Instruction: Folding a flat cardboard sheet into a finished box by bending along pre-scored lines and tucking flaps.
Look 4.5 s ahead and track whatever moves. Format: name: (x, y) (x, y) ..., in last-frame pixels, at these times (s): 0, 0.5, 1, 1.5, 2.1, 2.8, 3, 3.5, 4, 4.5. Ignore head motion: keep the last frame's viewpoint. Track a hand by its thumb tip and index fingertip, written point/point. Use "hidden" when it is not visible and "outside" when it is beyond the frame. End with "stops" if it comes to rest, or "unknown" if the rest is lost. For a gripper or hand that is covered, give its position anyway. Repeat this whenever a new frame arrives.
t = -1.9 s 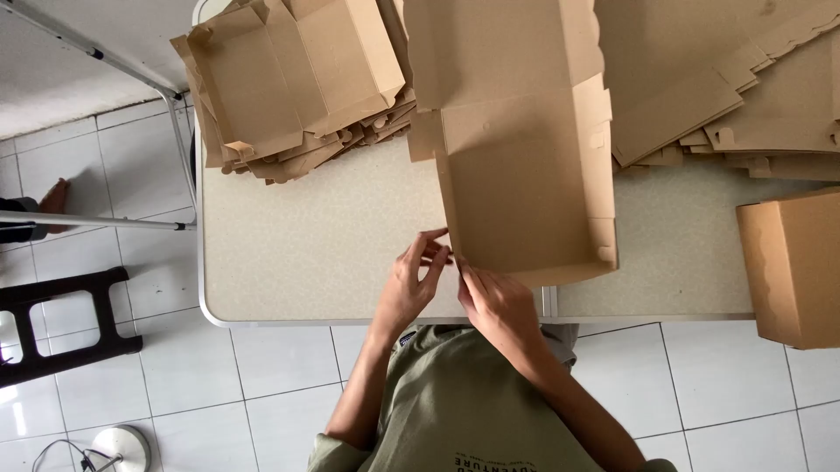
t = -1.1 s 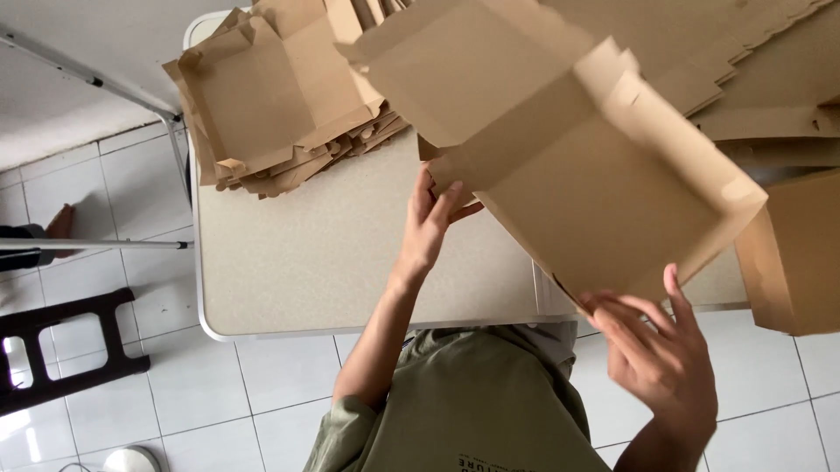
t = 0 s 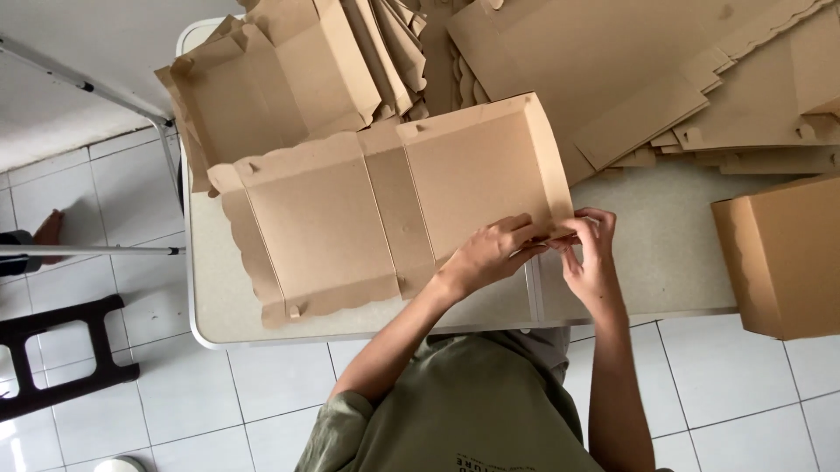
left hand: (543, 251)/(541, 239) (556, 246)/(552, 246) (545, 243)/(549, 235) (533, 226)/(548, 225) (533, 228)/(556, 225) (537, 236)/(552, 229) stops
right hand: (551, 238)/(557, 226) (547, 247)/(540, 253) (546, 242)/(545, 246) (554, 243)/(549, 249) (552, 239)/(545, 240) (554, 240)/(544, 239) (554, 243)/(545, 237) (551, 240)/(543, 235) (552, 242)/(546, 244) (550, 242)/(544, 242)

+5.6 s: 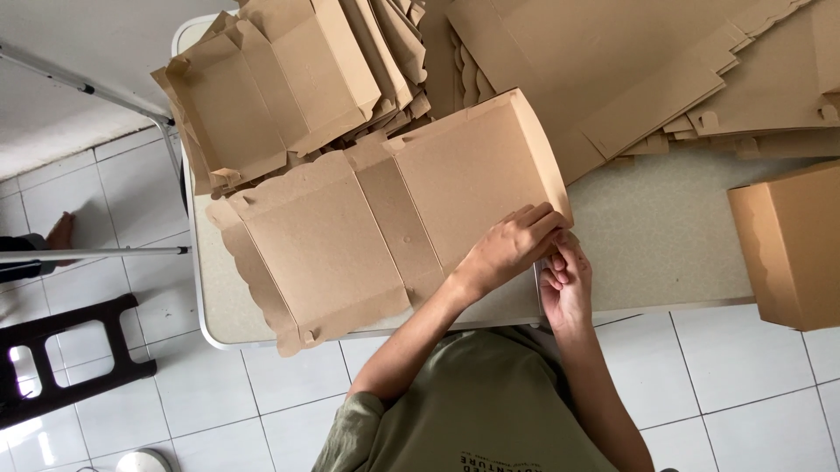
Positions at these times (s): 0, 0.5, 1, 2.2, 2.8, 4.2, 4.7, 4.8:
brown cardboard box blank with scalloped lid: (398, 220) (398, 224) (399, 225) (401, 229) (400, 235) (401, 236) stops
left hand: (557, 236)/(563, 233) (555, 241)/(572, 236) (553, 247)/(567, 242) (549, 259)/(563, 230) (556, 231)/(554, 228) (553, 263)/(558, 243) (562, 254)/(570, 231) (572, 251)/(574, 226)
right hand: (560, 237)/(561, 248) (558, 241)/(558, 251) (562, 241)/(559, 250) (570, 236)/(564, 247) (565, 236)/(563, 248) (590, 236)/(574, 258) (561, 248)/(562, 232) (567, 238)/(564, 231)

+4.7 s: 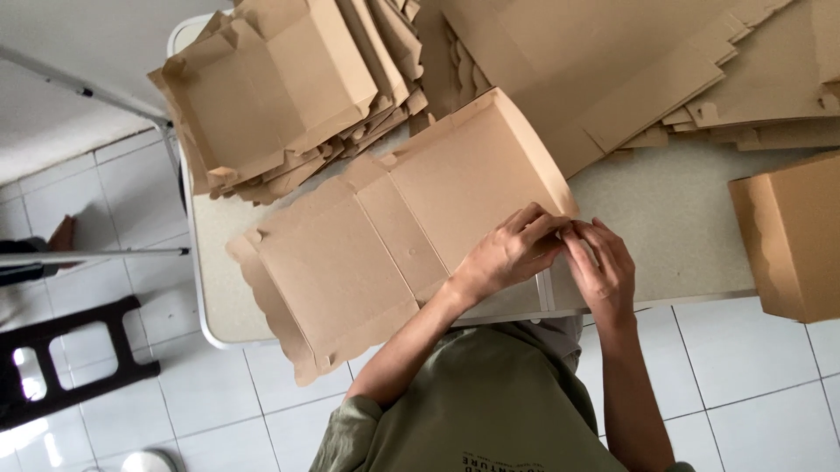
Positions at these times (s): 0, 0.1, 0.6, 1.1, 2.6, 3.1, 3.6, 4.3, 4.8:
left hand: (561, 247)/(569, 224) (571, 244)/(573, 219) (556, 229)/(564, 222) (561, 234)/(563, 226) (561, 238)/(570, 230) (562, 229)/(557, 223) (559, 230)/(552, 228) (556, 234)/(551, 232) (542, 247)/(540, 244)
right hand: (560, 242)/(561, 225) (566, 232)/(563, 225) (564, 232)/(561, 229) (565, 236)/(561, 230) (570, 234)/(564, 229) (576, 242)/(575, 226) (573, 242)/(573, 226) (562, 248)/(567, 245) (564, 232)/(570, 239)

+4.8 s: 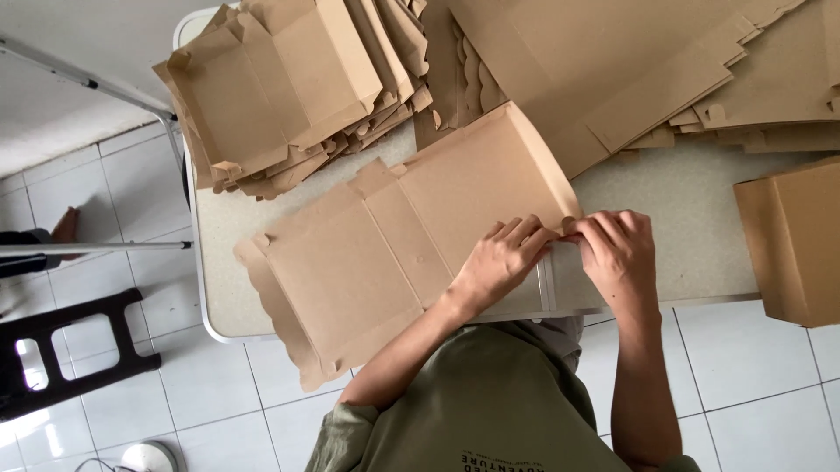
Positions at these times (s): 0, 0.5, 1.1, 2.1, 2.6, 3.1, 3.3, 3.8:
brown cardboard box blank with scalloped lid: (409, 241) (415, 221) (409, 228) (417, 202) (428, 211) stops
left hand: (547, 245)/(545, 243) (541, 234)/(549, 248) (508, 259)/(513, 256) (515, 258)/(517, 264) (500, 256)/(494, 253) (501, 256)/(495, 253) (500, 253)/(496, 252) (499, 262)/(492, 248)
right hand: (569, 231)/(575, 238) (569, 233)/(575, 233) (580, 230)/(584, 230) (617, 221)/(619, 222) (588, 213)/(600, 213) (581, 227)/(607, 184) (613, 220)/(621, 201) (577, 224)/(597, 187)

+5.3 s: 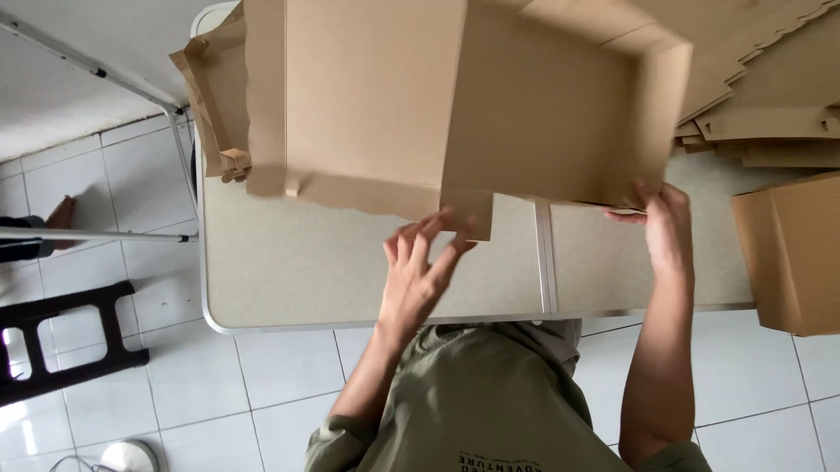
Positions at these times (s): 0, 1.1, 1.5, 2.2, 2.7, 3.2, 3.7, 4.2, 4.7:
brown cardboard box blank with scalloped lid: (472, 105) (471, 162) (503, 146) (518, 149) (545, 111) (511, 161) (523, 143) (469, 105) (467, 109)
left hand: (462, 247)/(472, 225) (445, 262)/(452, 239) (487, 272)/(490, 265) (431, 243)/(415, 204) (465, 239)/(457, 185) (435, 178)/(405, 162) (457, 191)/(459, 140) (427, 147)/(395, 115) (448, 216)/(417, 174)
right hand: (636, 179)/(619, 185) (568, 229)/(544, 224) (618, 156)/(606, 138) (542, 214)/(583, 185) (574, 179)/(646, 139) (606, 201)/(607, 180) (567, 166)/(613, 100) (520, 147)/(551, 99) (508, 216)/(525, 169)

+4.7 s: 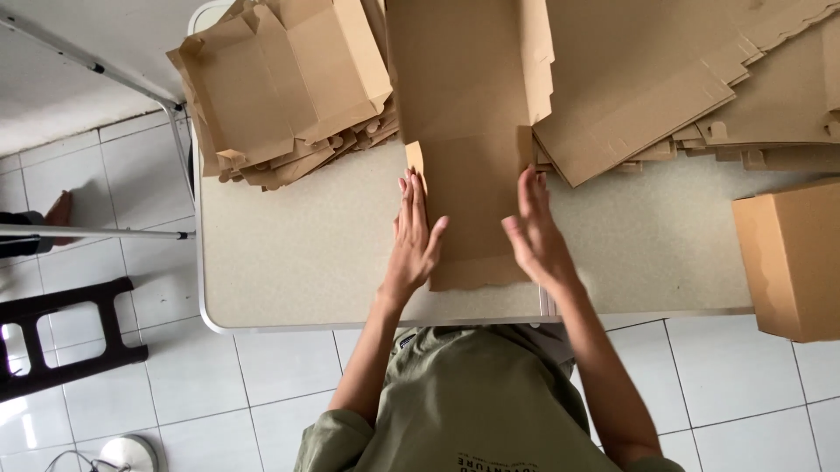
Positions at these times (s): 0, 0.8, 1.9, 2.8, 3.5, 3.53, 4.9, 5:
left hand: (447, 219)/(416, 176) (425, 204)/(420, 171) (432, 301)/(415, 231) (422, 278)/(408, 251) (437, 231)/(423, 191) (445, 231)/(432, 191) (436, 231)/(390, 188) (429, 233)/(386, 191)
right hand: (507, 220)/(525, 173) (535, 207)/(555, 165) (535, 293)/(540, 227) (542, 263)/(544, 234) (528, 222)/(538, 193) (526, 220)/(534, 190) (524, 228)/(569, 176) (541, 228)/(594, 180)

